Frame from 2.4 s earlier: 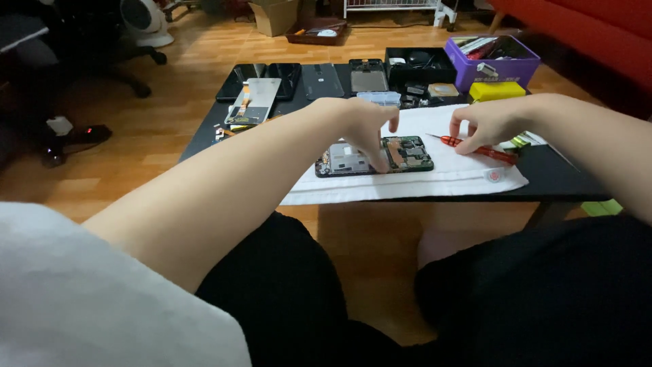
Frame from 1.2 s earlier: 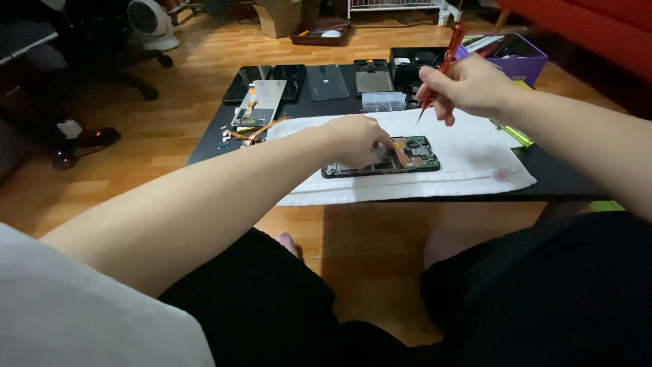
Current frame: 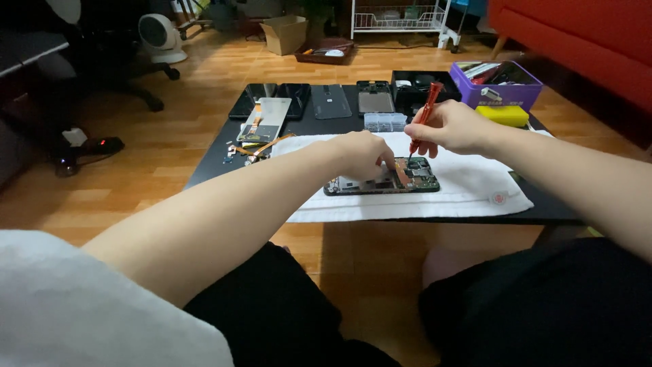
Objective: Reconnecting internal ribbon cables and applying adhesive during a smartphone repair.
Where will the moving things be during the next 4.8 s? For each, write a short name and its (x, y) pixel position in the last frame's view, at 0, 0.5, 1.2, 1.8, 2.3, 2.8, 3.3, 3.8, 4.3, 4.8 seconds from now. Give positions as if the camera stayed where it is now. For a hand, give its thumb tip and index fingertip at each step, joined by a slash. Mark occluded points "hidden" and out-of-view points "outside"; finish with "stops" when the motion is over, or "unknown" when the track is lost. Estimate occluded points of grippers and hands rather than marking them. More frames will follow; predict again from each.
red precision screwdriver: (425, 116) (428, 115) (427, 116) (422, 118) (421, 115) (410, 125) (427, 125) (406, 125) (414, 126) (415, 126)
left hand: (379, 170)/(396, 167) (381, 171)/(395, 164) (379, 172)/(393, 166) (380, 172)/(393, 166) (404, 162)/(407, 153) (412, 166)/(404, 163) (412, 163)/(410, 169) stops
right hand: (407, 132)/(410, 142) (410, 128)/(412, 141) (410, 131)/(412, 141) (404, 135)/(409, 143) (407, 137)/(409, 146) (395, 135)/(409, 124) (409, 90)/(450, 114) (399, 111)/(407, 109) (391, 95)/(424, 109) (412, 104)/(402, 92)

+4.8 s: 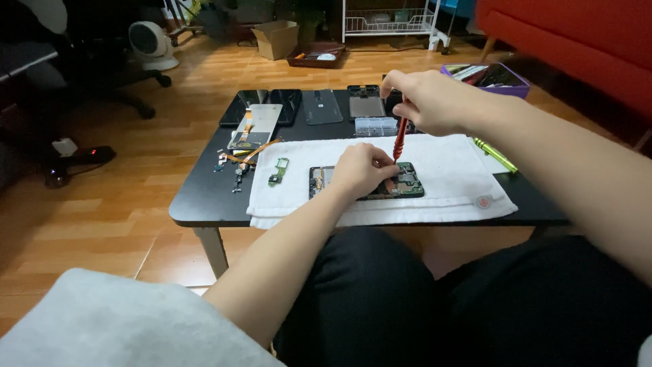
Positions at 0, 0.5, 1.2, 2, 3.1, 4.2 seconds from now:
red precision screwdriver: (401, 131) (402, 130) (397, 132) (396, 135) (404, 129) (443, 162)
left hand: (396, 168)/(394, 174) (396, 168)/(394, 172) (394, 169)/(393, 173) (398, 172)/(393, 168) (394, 170)/(392, 166) (385, 144)/(384, 144)
right hand: (397, 109)/(388, 97) (380, 86)/(410, 98) (390, 122)/(382, 111) (385, 123)/(388, 115) (405, 108)/(397, 99) (452, 156)/(461, 151)

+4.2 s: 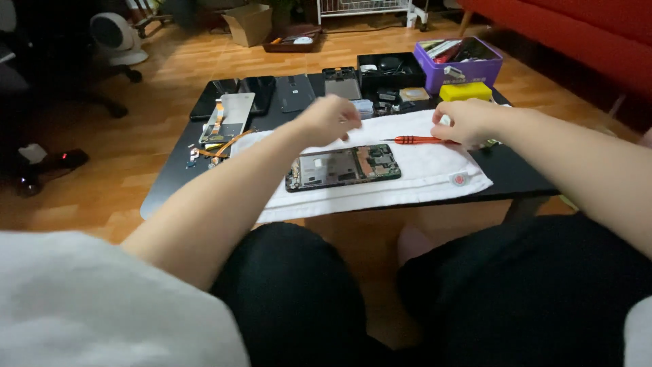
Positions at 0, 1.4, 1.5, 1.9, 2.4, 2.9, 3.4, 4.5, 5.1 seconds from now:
orange ribbon cable with dark board: (226, 146) (214, 135) (221, 134) (217, 132) stops
left hand: (360, 125)/(359, 126) (205, 133)/(206, 128) (212, 136)/(215, 129) (225, 159)/(229, 152) (224, 164)/(225, 151) (291, 133)/(288, 128) (297, 122)/(296, 120) (364, 159)/(361, 145) (364, 159)/(363, 147)
right hand: (428, 133)/(437, 127) (375, 154)/(373, 155) (372, 154)/(371, 155) (373, 156)/(370, 156) (374, 154)/(372, 157) (370, 156)/(367, 157) (372, 156)/(369, 157) (373, 156)/(372, 158) (372, 156)/(377, 159)

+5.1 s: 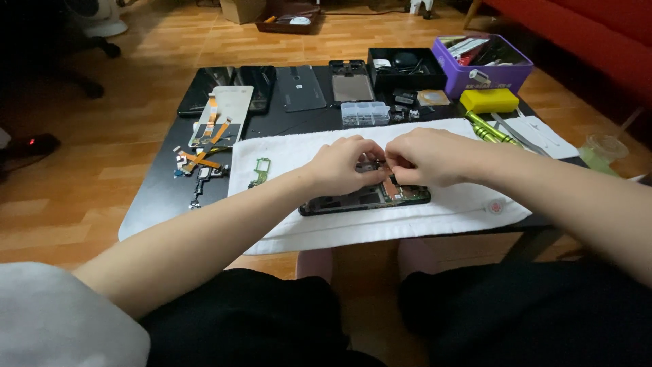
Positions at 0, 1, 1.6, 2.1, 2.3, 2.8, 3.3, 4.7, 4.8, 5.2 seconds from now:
green motherboard with copper foil: (401, 188) (401, 188) (401, 188) (401, 188) (401, 188) (401, 188) (399, 184) (400, 172) (392, 161) (412, 154)
left hand: (387, 176)/(384, 159) (393, 194)/(397, 182) (386, 202)/(392, 173) (388, 175)/(391, 169) (385, 174)/(390, 168) (399, 194)/(386, 157) (395, 210)/(383, 155) (409, 175)/(387, 151) (387, 132)/(387, 139) (399, 108)/(386, 129)
right hand: (397, 173)/(401, 175) (378, 118)/(379, 117) (373, 116)/(376, 115) (368, 116)/(373, 115) (370, 115)/(373, 116) (383, 124)/(377, 127) (398, 170)/(398, 164) (403, 162)/(395, 140) (402, 145)/(399, 125) (419, 118)/(411, 117)

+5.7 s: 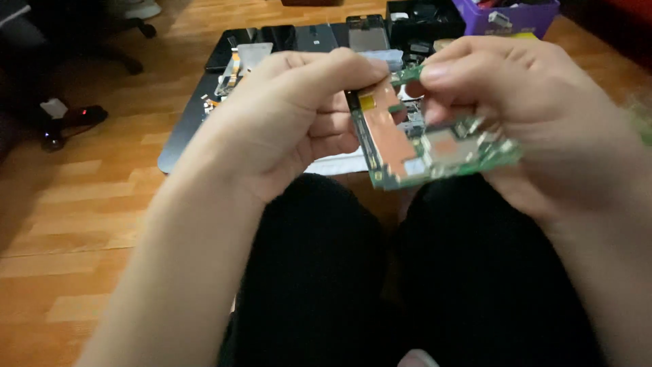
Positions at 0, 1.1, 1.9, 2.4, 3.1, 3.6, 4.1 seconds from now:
green motherboard with copper foil: (420, 133) (403, 152) (398, 152) (397, 153) (396, 143) (397, 143) (366, 112)
left hand: (383, 71)/(387, 91) (403, 100)/(406, 128) (383, 114)/(397, 129) (385, 109)/(398, 130) (378, 115)/(382, 91) (374, 115)/(383, 92) (346, 100)/(352, 81)
right hand: (425, 74)/(433, 106) (413, 111)/(416, 106) (412, 110)/(409, 92) (419, 105)/(416, 84) (433, 103)/(434, 80) (432, 103)/(435, 78) (423, 84)/(421, 82)

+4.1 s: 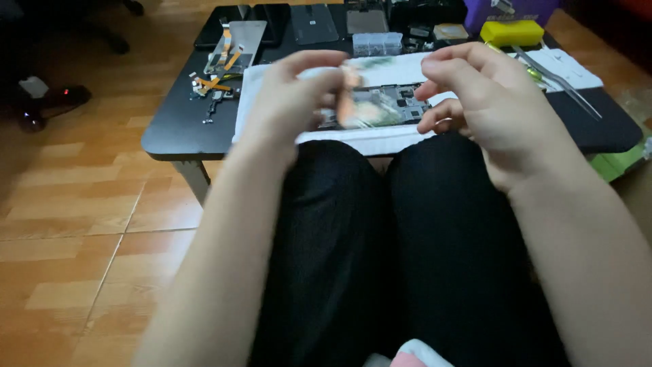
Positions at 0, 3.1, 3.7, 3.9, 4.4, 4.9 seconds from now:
green motherboard with copper foil: (365, 94) (295, 70) stops
white cotton swab: hidden hidden hidden hidden (610, 5) outside
left hand: (343, 80)/(350, 60) (339, 119)/(350, 51) (389, 121)/(400, 64) (359, 116)/(363, 67) (403, 130)/(423, 23) unknown
right hand: (426, 63)/(423, 63) (458, 87)/(431, 46) (551, 55)/(569, 58) (555, 65)/(572, 60) (601, 7)/(615, 19) outside

